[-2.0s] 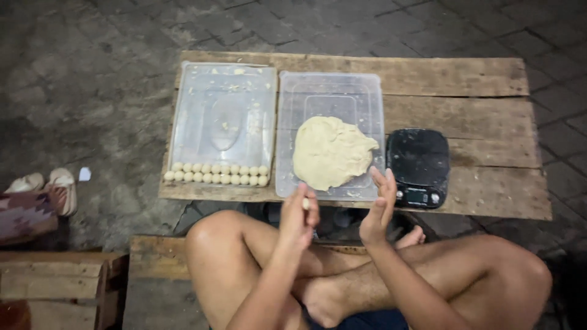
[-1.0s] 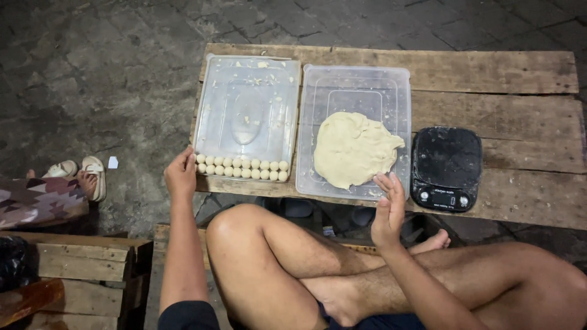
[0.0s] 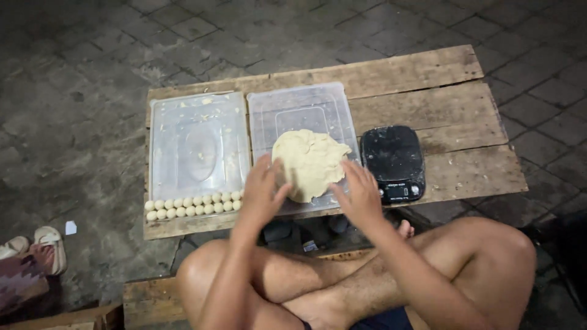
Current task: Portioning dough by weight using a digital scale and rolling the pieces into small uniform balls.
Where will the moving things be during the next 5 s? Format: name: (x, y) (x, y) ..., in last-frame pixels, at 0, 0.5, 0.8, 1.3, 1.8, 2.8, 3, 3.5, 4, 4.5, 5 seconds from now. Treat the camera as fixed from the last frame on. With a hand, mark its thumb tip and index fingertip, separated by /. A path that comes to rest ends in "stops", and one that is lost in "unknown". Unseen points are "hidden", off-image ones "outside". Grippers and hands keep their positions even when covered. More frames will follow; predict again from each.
small dough portion: hidden hidden (357, 146) (410, 127) (398, 151) (393, 147) (393, 147) (393, 147) (387, 143) hidden hidden
left hand: (291, 186)/(279, 160) (346, 168)/(335, 139) (345, 169)/(335, 139) (345, 169)/(334, 139) (347, 168)/(335, 139) (347, 167)/(335, 139) (347, 167)/(334, 140) (335, 163)/(322, 136) (330, 197)/(332, 182) (326, 208)/(336, 190) (318, 299)/(312, 244)
right hand: (329, 187)/(341, 164) (340, 151)/(341, 142) (355, 148)/(356, 142) (413, 121)/(416, 116) (401, 153)/(403, 139) (402, 145)/(399, 137) (378, 150)/(376, 139) (391, 158)/(395, 139) (390, 150)/(390, 139) (319, 222)/(314, 205) (328, 279)/(312, 226)

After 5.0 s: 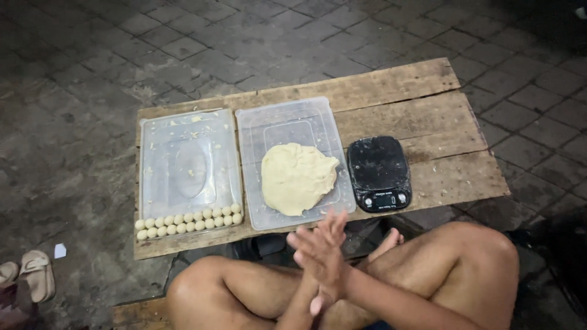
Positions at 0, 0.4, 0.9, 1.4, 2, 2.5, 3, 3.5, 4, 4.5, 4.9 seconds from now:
small dough portion: hidden hidden (323, 250) hidden hidden (303, 241) (260, 218) (245, 207) (231, 196) stops
left hand: (309, 311)/(299, 255) (314, 299)/(307, 241) (301, 230)/(319, 206) (284, 234)/(306, 201) (313, 234)/(332, 224) (287, 222)/(303, 226) (243, 202)/(256, 208) (229, 189)/(229, 183) (222, 202)/(229, 193) (239, 193)/(235, 172) (321, 192)/(315, 164)
right hand: (317, 289)/(299, 237) (306, 307)/(293, 257) (317, 254)/(319, 213) (303, 297)/(283, 251) (318, 248)/(321, 200) (334, 238)/(331, 190) (326, 198)/(325, 197) (316, 203)/(313, 201) (313, 204)/(310, 201) (329, 174)/(335, 159) (321, 165)/(328, 151)

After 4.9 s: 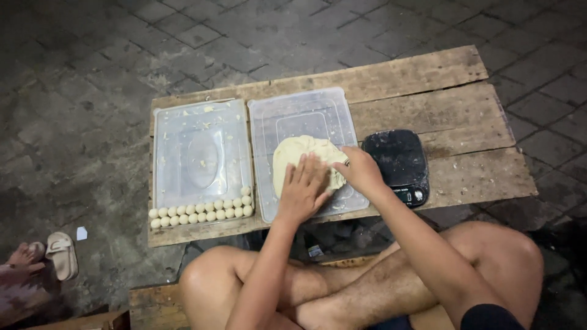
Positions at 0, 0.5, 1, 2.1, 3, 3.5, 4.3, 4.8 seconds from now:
small dough portion: hidden (357, 165) (395, 156) (398, 159) (404, 162) stops
right hand: (333, 165)/(342, 150) (360, 166)/(358, 160) (404, 160)/(397, 138) (400, 162)/(399, 156) (349, 169)/(350, 155) (344, 168)/(346, 166) (416, 160)/(416, 159) (407, 167)/(412, 164)

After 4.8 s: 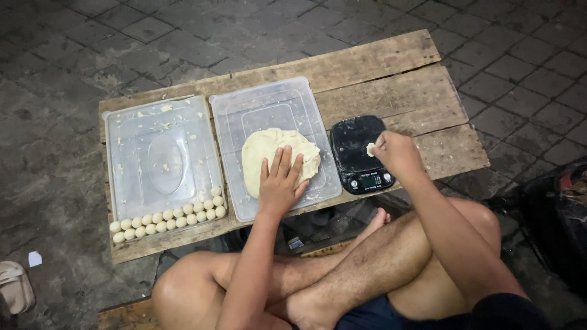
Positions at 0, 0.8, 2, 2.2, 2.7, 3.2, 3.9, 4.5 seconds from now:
right hand: (375, 152)/(379, 149) (384, 135)/(380, 131) (314, 159)/(315, 155) (316, 158)/(318, 158) (386, 136)/(381, 135) (381, 148)/(382, 147) (380, 149)/(381, 148) (385, 146)/(385, 146)

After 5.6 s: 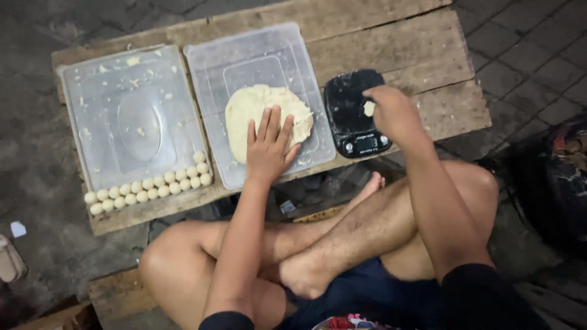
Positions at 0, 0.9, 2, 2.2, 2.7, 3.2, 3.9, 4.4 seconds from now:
small dough portion: (370, 108) (367, 101) (360, 120) (360, 120) (357, 122) (286, 191) hidden hidden
left hand: (301, 144)/(293, 116) (298, 140)/(289, 112) (311, 221)/(321, 189) (309, 199)/(307, 187) (309, 196)/(308, 182) (273, 177)/(285, 175) (288, 211)/(285, 169) (305, 207)/(306, 185)
right hand: (375, 107)/(366, 94) (373, 109)/(373, 100) (381, 113)/(380, 82) (381, 107)/(379, 86) (361, 128)/(357, 120) (291, 204)/(281, 195) (301, 274)/(272, 218) (301, 228)/(289, 170)

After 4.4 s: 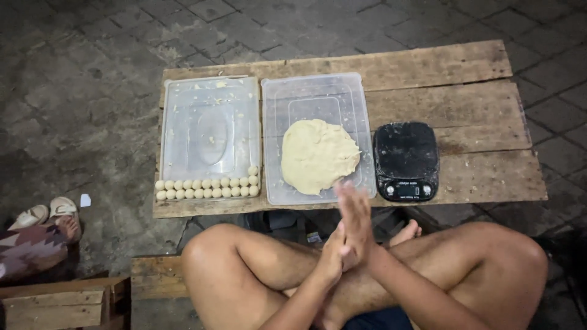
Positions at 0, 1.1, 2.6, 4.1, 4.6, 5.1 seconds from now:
small dough portion: hidden hidden hidden hidden (321, 128) (382, 140)
left hand: (344, 237)/(348, 218) (327, 223)/(341, 220) (243, 170)/(246, 175) (323, 173)/(301, 142) stops
right hand: (342, 249)/(340, 195) (324, 239)/(331, 198) (321, 220)/(314, 211) (308, 137)/(310, 131) (322, 132)/(322, 129) (390, 144)/(386, 133)

